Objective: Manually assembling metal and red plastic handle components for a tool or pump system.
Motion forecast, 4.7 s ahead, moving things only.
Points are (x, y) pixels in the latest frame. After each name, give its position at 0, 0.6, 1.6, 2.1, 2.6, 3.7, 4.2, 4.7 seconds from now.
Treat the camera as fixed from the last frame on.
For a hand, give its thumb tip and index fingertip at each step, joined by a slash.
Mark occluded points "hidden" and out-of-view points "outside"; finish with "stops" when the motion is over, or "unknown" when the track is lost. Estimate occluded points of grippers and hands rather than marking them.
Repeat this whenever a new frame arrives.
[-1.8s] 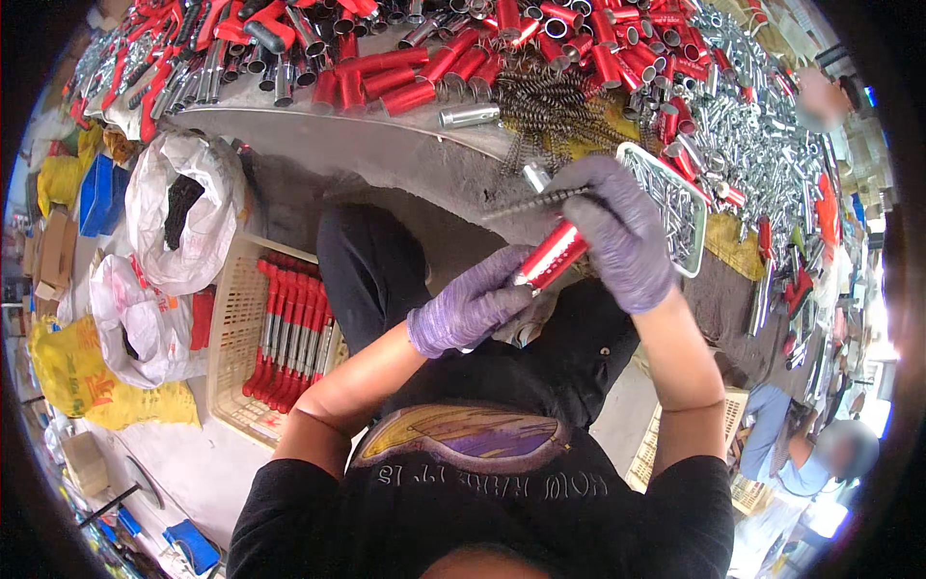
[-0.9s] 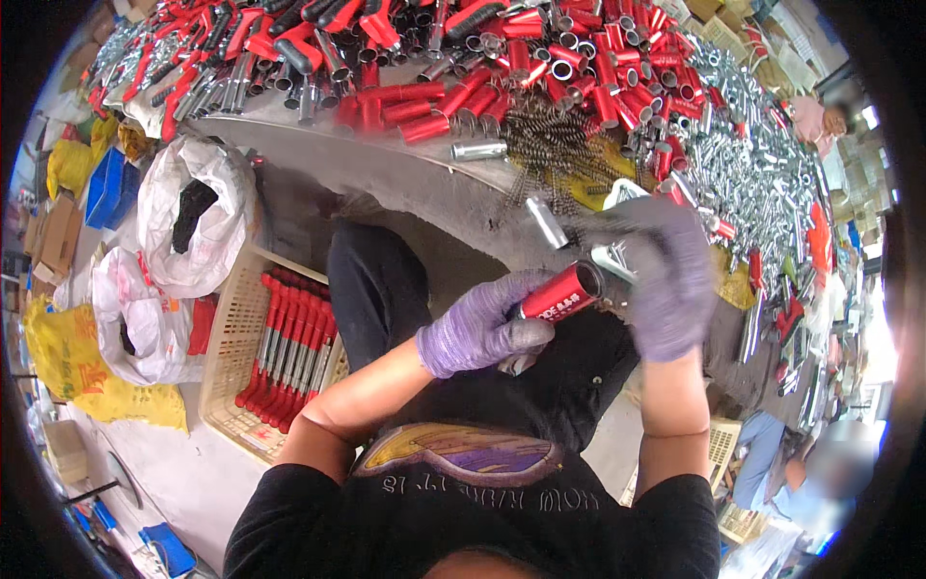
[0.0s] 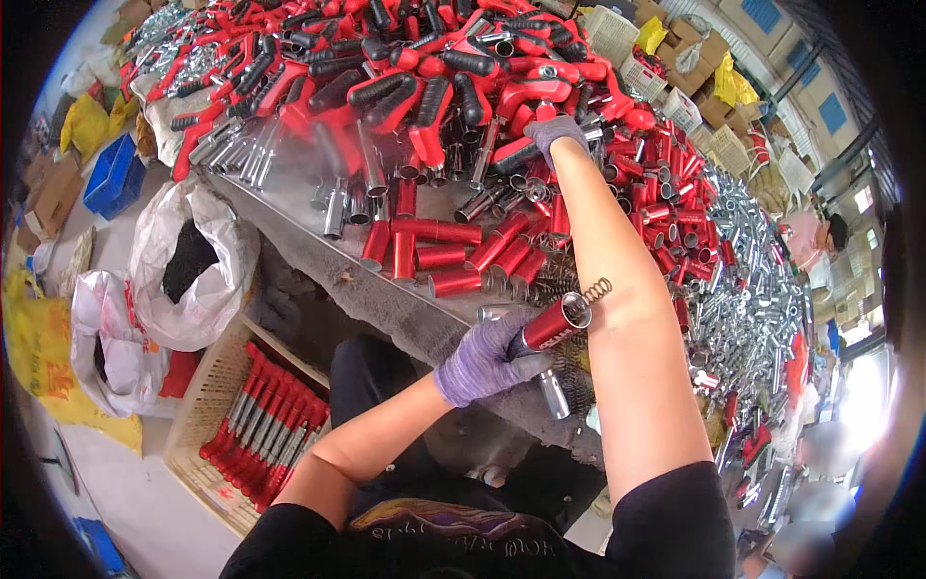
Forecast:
chrome barrel with red sleeve: (527, 339) (540, 349) (555, 373) (552, 382) (551, 384) (571, 437) (572, 443) (591, 422)
coiled steel spring: (593, 292) (611, 331) hidden hidden hidden hidden hidden hidden
red and black pistol-grip handle: (544, 113) (705, 338) (671, 383) (668, 380) (667, 383) (651, 485) (641, 491) (643, 479)
left hand: (549, 369)/(548, 320) (544, 380)/(557, 342) (552, 410)/(558, 361) (548, 397)/(544, 361) (540, 406)/(545, 363) (540, 429)/(564, 407) (534, 425)/(559, 404) (561, 391)/(600, 385)
right hand: (528, 126)/(553, 135) (692, 377)/(704, 314) (651, 411)/(654, 372) (644, 410)/(650, 370) (641, 412)/(649, 372) (634, 499)/(656, 458) (628, 523)/(620, 507) (622, 508)/(612, 495)

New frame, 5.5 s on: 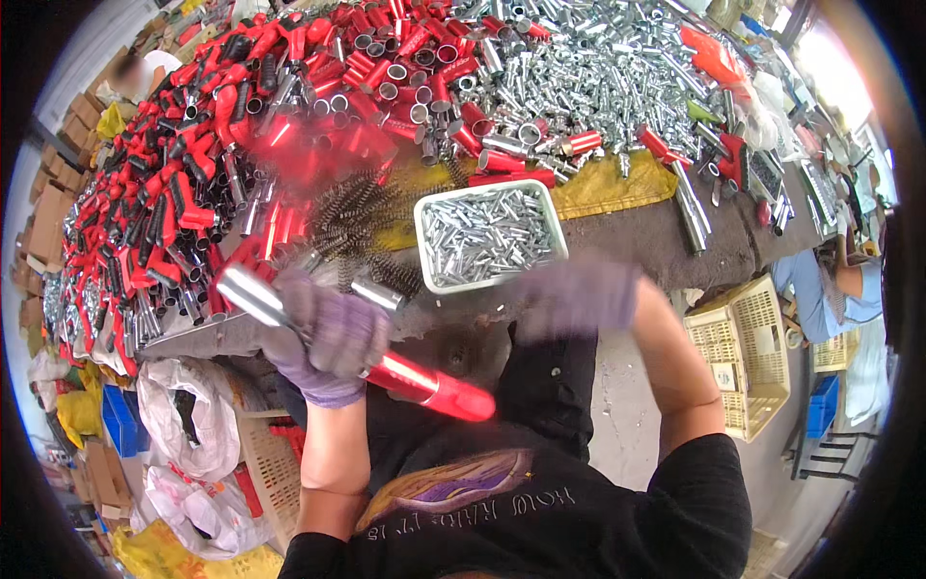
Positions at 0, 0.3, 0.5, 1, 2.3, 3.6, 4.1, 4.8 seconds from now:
chrome barrel with red sleeve: (354, 358) (450, 323) (451, 317) (452, 322) (468, 318) (449, 352) (462, 369) (493, 375)
red and black pistol-grip handle: (463, 400) (378, 367) (368, 369) (371, 368) (371, 347) (372, 382) (525, 367) (513, 383)
small silver nail: hidden hidden (597, 192) (485, 283) (504, 271) hidden hidden hidden
left hand: (259, 333)/(298, 328) (494, 335)/(485, 306) (498, 324)/(495, 295) (502, 327)/(504, 300) (502, 332)/(500, 304) (511, 350)/(511, 307) (443, 356)/(451, 351) (501, 367)/(507, 370)
right hand: (534, 332)/(513, 292) (638, 172)/(650, 165) (607, 192)/(602, 183) (494, 302)/(480, 271) (529, 270)/(502, 240) (500, 326)/(482, 287) (509, 388)/(512, 359) (490, 398)/(484, 373)

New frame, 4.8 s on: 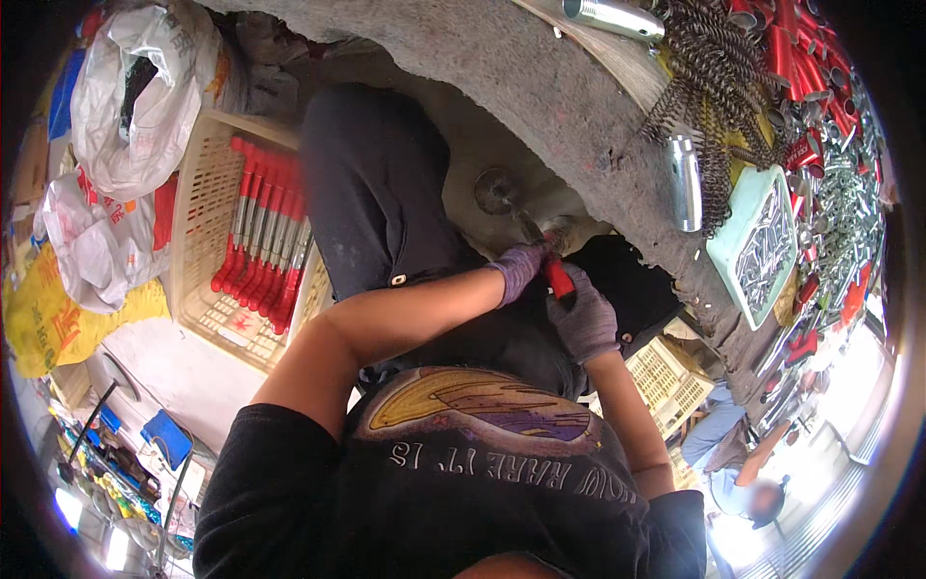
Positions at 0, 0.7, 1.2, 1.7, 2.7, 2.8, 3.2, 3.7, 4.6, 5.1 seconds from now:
chrome barrel with red sleeve: (550, 261) hidden hidden hidden (191, 355) (336, 358) (279, 297) (298, 250) hidden hidden
red and black pistol-grip handle: (563, 287) (547, 251) (531, 242) (518, 234) (195, 372) (209, 329) (222, 324) (281, 307) hidden hidden
left hand: (548, 249)/(549, 255) (611, 342)/(633, 317) (568, 289)/(576, 278) (529, 191)/(537, 198) (222, 442)/(110, 329) (381, 454)/(375, 306) (342, 300)/(321, 222) (310, 230)/(303, 219) (384, 148)/(373, 99) (678, 229)/(704, 223)
right hand: (553, 299)/(566, 269) (549, 281)/(567, 248) (512, 254)/(525, 227) (532, 263)/(538, 247) (456, 370)/(477, 282) (365, 456)/(378, 373) (327, 290)/(337, 243) (365, 314)/(341, 282) (732, 290)/(744, 275) (775, 334)/(781, 333)

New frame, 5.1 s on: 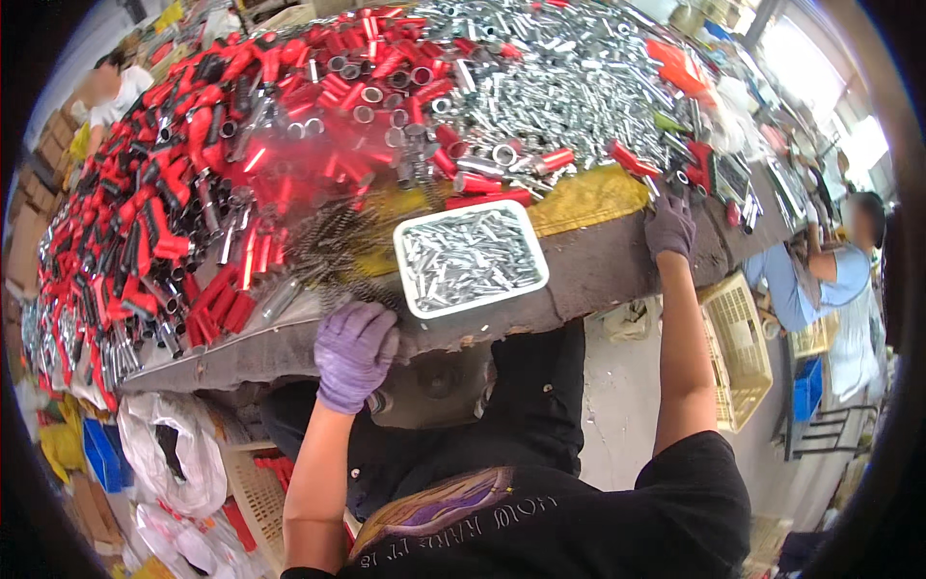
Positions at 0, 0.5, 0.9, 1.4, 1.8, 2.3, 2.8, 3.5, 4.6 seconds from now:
slotted silver metal tube: (654, 194) (662, 199) (364, 343) (289, 392) (284, 393) (253, 340) (248, 223) (319, 243) (250, 342)
short silver metal plunger: hidden hidden hidden hidden hidden hidden (342, 202) (372, 180) (286, 292)
left hand: (394, 333)/(392, 316) (395, 341)/(389, 322) (420, 358)/(436, 316) (329, 400)/(331, 379) (323, 391)/(335, 383) (312, 338)/(310, 325) (324, 219)/(304, 201) (367, 263)/(338, 239) (283, 349)/(265, 329)
right hand: (657, 210)/(663, 199) (655, 209)/(661, 200) (426, 301)/(402, 259) (322, 207)/(309, 182) (379, 154)/(380, 129) (364, 152)/(362, 127) (342, 216)/(337, 175) (372, 151)/(383, 138) (231, 213)/(224, 178)

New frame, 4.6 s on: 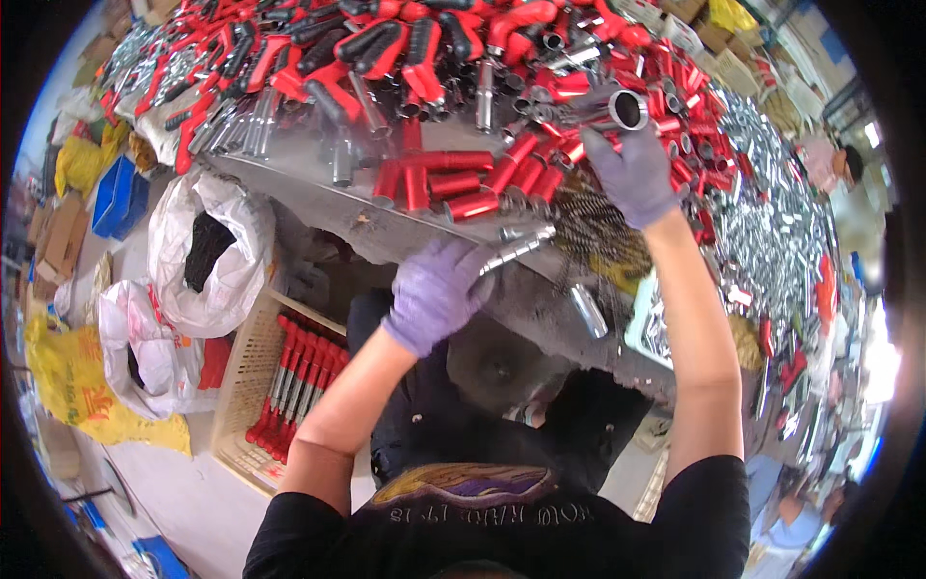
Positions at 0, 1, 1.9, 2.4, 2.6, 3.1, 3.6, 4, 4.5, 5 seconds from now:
slotted silver metal tube: (499, 258) (703, 400) (723, 402) stops
dark chrome outer tube: (613, 111) (718, 415) (785, 380) (789, 410) (790, 416) (780, 427) hidden hidden hidden hidden
steel rod with pointed tip: (764, 390) (764, 390) (764, 390) (765, 416) (766, 418) (766, 418) (758, 412) stops
left hand: (488, 277)/(487, 246) (682, 403)/(715, 383) (705, 405)/(723, 387) (707, 406)/(724, 387) (708, 404)/(723, 389) (704, 398)/(718, 387) stops
right hand: (579, 133)/(589, 98) (708, 421)/(722, 397) (779, 382)/(779, 378) (803, 407)/(789, 407) (805, 413)/(791, 413) (798, 426)/(781, 423) (787, 406)/(773, 413) (784, 448)/(780, 437) (795, 445)/(789, 423) (776, 439)/(774, 427)

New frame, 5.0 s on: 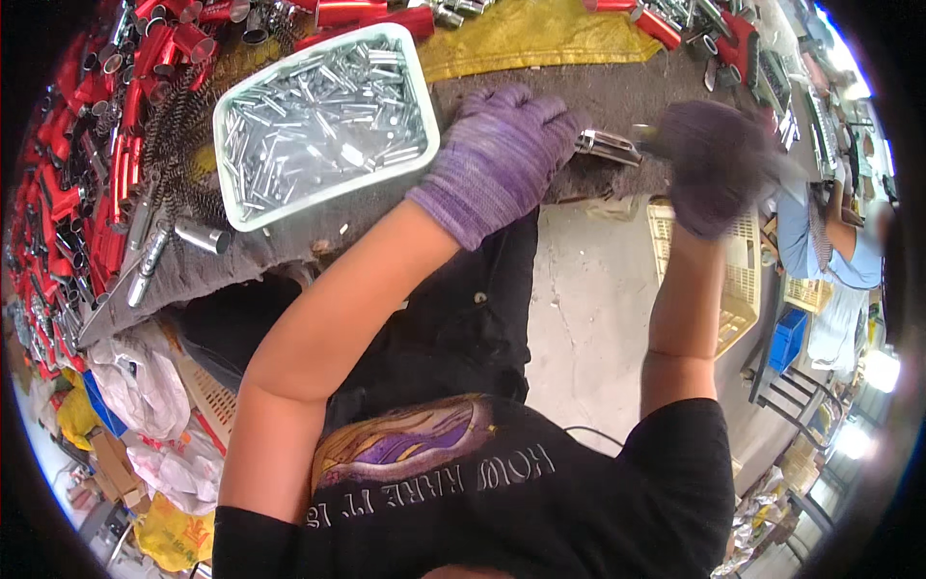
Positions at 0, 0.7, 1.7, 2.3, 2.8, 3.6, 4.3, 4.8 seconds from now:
slotted silver metal tube: (603, 146) (558, 213) (161, 269) (245, 387) (264, 360) (230, 350) (275, 357) (281, 413)
dark chrome outer tube: hidden (636, 179) (169, 167) (220, 323) (259, 311) (215, 304) (271, 332) (267, 317)
steel rod with pointed tip: (658, 139) (612, 63) stops
left hand: (544, 154)/(568, 125) (566, 230)/(552, 176) (171, 309)/(155, 278) (189, 369)/(250, 319) (251, 358)/(281, 315) (227, 358)/(246, 318) (289, 367)/(277, 302) (266, 363)/(294, 332)
right hand: (758, 197)/(735, 166) (621, 198)/(635, 99) (164, 138)/(171, 77) (159, 259)/(204, 229) (217, 222)/(251, 202) (207, 326)/(198, 301) (281, 338)/(247, 303) (242, 80)/(256, 58)

